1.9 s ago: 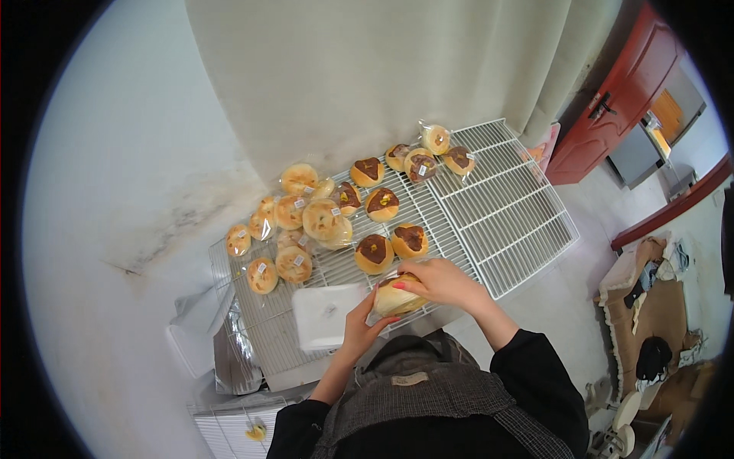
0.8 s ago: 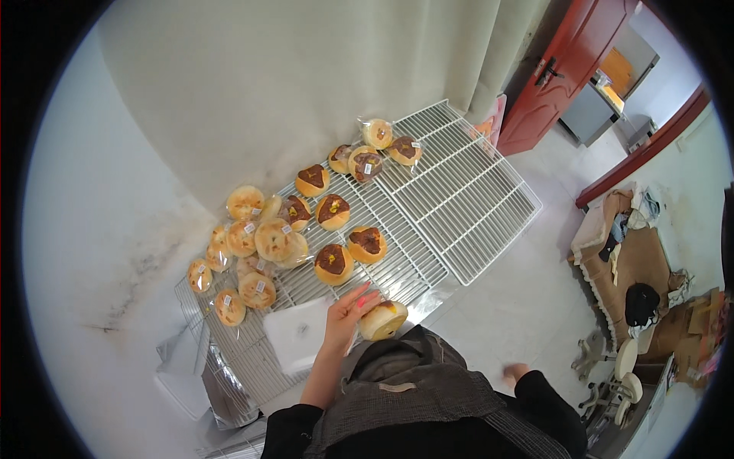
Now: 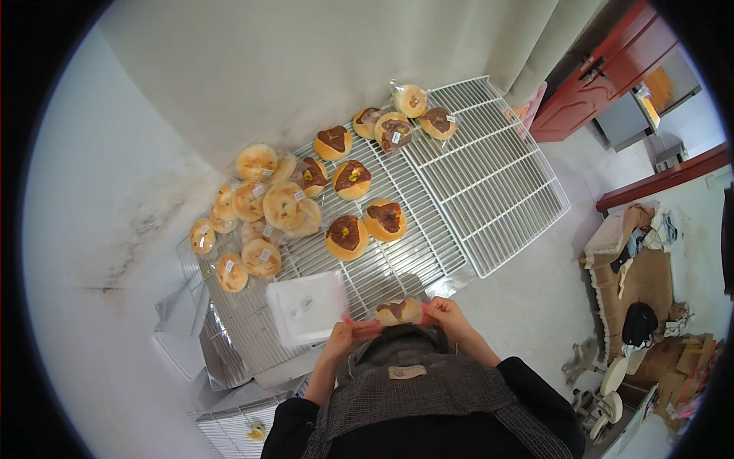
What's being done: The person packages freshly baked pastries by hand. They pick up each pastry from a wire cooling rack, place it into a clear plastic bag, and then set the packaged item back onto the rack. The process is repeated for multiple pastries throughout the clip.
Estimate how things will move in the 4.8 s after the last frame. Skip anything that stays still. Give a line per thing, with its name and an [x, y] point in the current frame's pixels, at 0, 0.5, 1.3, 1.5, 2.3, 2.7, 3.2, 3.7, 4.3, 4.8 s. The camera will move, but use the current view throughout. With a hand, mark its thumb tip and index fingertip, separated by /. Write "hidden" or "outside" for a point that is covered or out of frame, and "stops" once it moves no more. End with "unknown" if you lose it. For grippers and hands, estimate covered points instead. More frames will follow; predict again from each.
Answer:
chocolate-topped bun: [398, 312] [392, 296] hidden hidden [425, 173] stops
chocolate-topped bun: [367, 122] [367, 122] [366, 124] [368, 127] [396, 295] [405, 309] [380, 318] [400, 299] [400, 307] [388, 307]
clear plastic bag: [397, 312] [392, 294] hidden hidden [425, 174] stops
clear plastic bag: hidden hidden [318, 310] [319, 309] [344, 301] [392, 307] [376, 310] [398, 292] [400, 302] [390, 306]
left hand: [362, 318]/[374, 319] [362, 280]/[359, 277] [335, 329]/[319, 312] [329, 329]/[316, 317] [343, 286]/[342, 277] [389, 322]/[376, 289] [335, 293]/[351, 277] [388, 286]/[394, 270] [357, 283]/[373, 274] [353, 313]/[367, 316]
right hand: [427, 303]/[425, 308] [408, 277]/[410, 262] [371, 136]/[374, 112] [370, 142]/[372, 114] [404, 309]/[391, 266] [394, 301]/[404, 290] [384, 304]/[380, 283] [411, 273]/[418, 265] [426, 289]/[415, 281] [424, 303]/[420, 305]

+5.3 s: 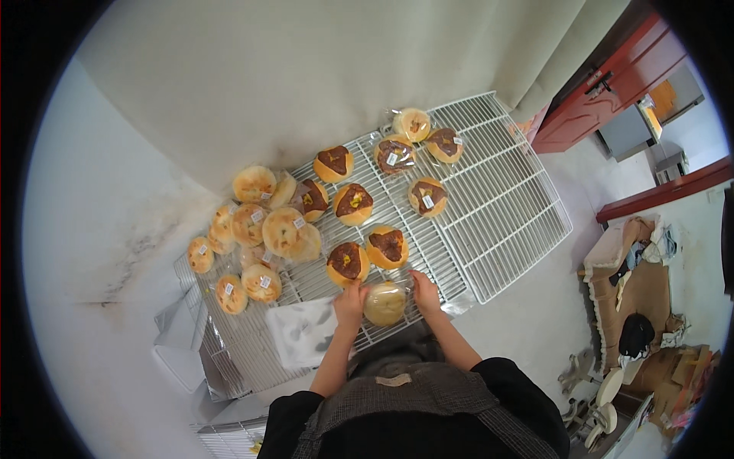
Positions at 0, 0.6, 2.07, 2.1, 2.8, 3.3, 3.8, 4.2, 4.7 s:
chocolate-topped bun: [385, 303] [409, 306] [411, 161] stops
chocolate-topped bun: [312, 199] [312, 199] [376, 306] [378, 307] [379, 371] [391, 361] [403, 347] [397, 346] [409, 351]
clear plastic bag: [385, 301] [408, 306] [413, 162] stops
clear plastic bag: hidden [307, 332] [327, 338] [329, 336] [374, 364] [389, 351] [402, 338] [401, 341] [408, 346]
left hand: [366, 291]/[357, 284] [376, 321]/[368, 311] [339, 324]/[337, 319] [342, 327]/[338, 320] [367, 358]/[358, 326] [374, 322]/[377, 297] [393, 321]/[398, 303] [363, 319]/[377, 306] [353, 334]/[374, 330]
right hand: [411, 281]/[411, 273] [416, 315]/[397, 290] [389, 318]/[384, 283] [391, 317]/[387, 281] [388, 350]/[390, 334] [385, 326]/[385, 307] [399, 320]/[402, 305] [492, 356]/[496, 349] [443, 328]/[430, 320]

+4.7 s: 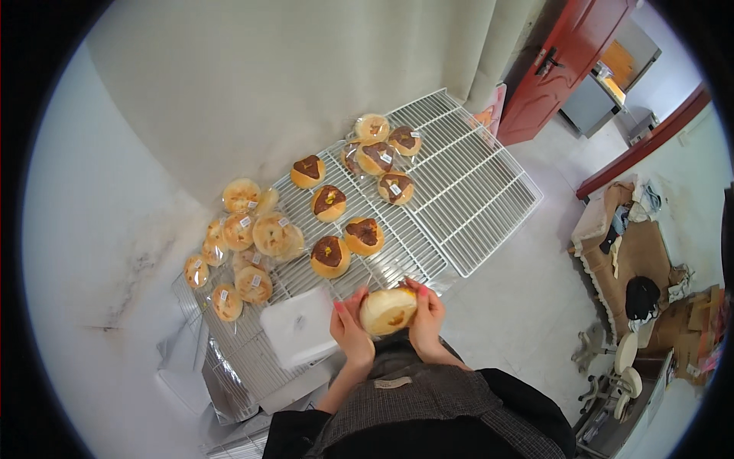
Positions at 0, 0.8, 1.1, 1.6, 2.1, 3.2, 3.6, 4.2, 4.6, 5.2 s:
chocolate-topped bun: [388, 311] [388, 318] [385, 310] [389, 306] [364, 200] stops
chocolate-topped bun: [364, 235] [364, 235] [364, 235] [364, 235] [359, 237] [335, 310] [359, 320] [379, 319] [381, 324] [384, 317]
clear plastic bag: [388, 309] [389, 316] [385, 311] [389, 305] [366, 201] stops
clear plastic bag: hidden hidden hidden [301, 323] [308, 329] [319, 329] [354, 318] [380, 315] stops
left hand: [335, 306]/[355, 302] [354, 328]/[369, 333] [356, 314]/[361, 311] [381, 298]/[370, 295] [332, 346]/[318, 330] [323, 326]/[310, 305] [345, 314]/[339, 295] [368, 307]/[367, 289] [358, 308]/[357, 289] [357, 333]/[367, 335]
right hand: [421, 291]/[408, 286] [420, 304]/[422, 310] [417, 298]/[416, 297] [399, 299]/[388, 287] [367, 245]/[356, 219] [345, 314]/[331, 292] [349, 301]/[352, 288] [437, 279]/[436, 277] [446, 313]/[441, 306] [415, 317]/[413, 320]

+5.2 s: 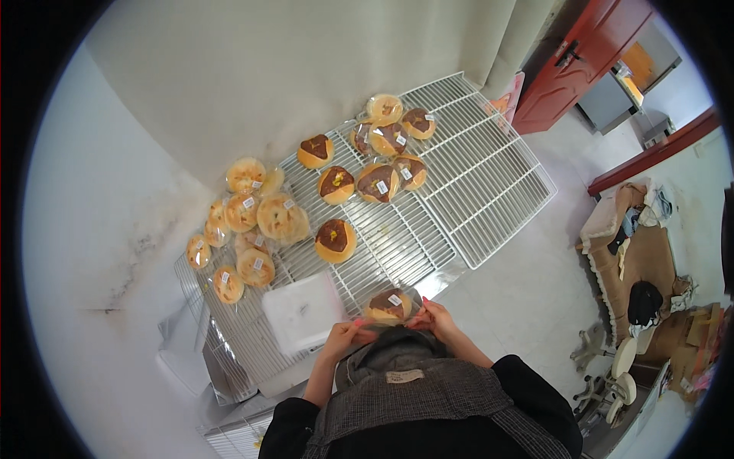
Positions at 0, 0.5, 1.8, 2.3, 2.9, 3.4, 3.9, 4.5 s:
chocolate-topped bun: [390, 306] [392, 288] [351, 151] stops
chocolate-topped bun: [315, 150] [315, 150] [319, 152] [360, 275] [383, 314] [382, 297] [385, 300] [389, 299]
clear plastic bag: [391, 305] [391, 286] [351, 152] stops
clear plastic bag: hidden [308, 311] [306, 303] [318, 308] [360, 315] [378, 299] [384, 297] [396, 297]
left hand: [361, 321]/[371, 323] [363, 282]/[360, 277] [291, 304]/[297, 298] [309, 286]/[316, 285] [360, 329]/[349, 305] [362, 304]/[356, 281] [376, 279]/[378, 266] [349, 278]/[353, 264]
right hand: [421, 307]/[419, 310] [411, 261]/[409, 249] [320, 150]/[324, 144] [379, 280]/[363, 257] [409, 314]/[368, 295] [387, 291]/[389, 260] [386, 281]/[386, 264] [462, 306]/[454, 297]

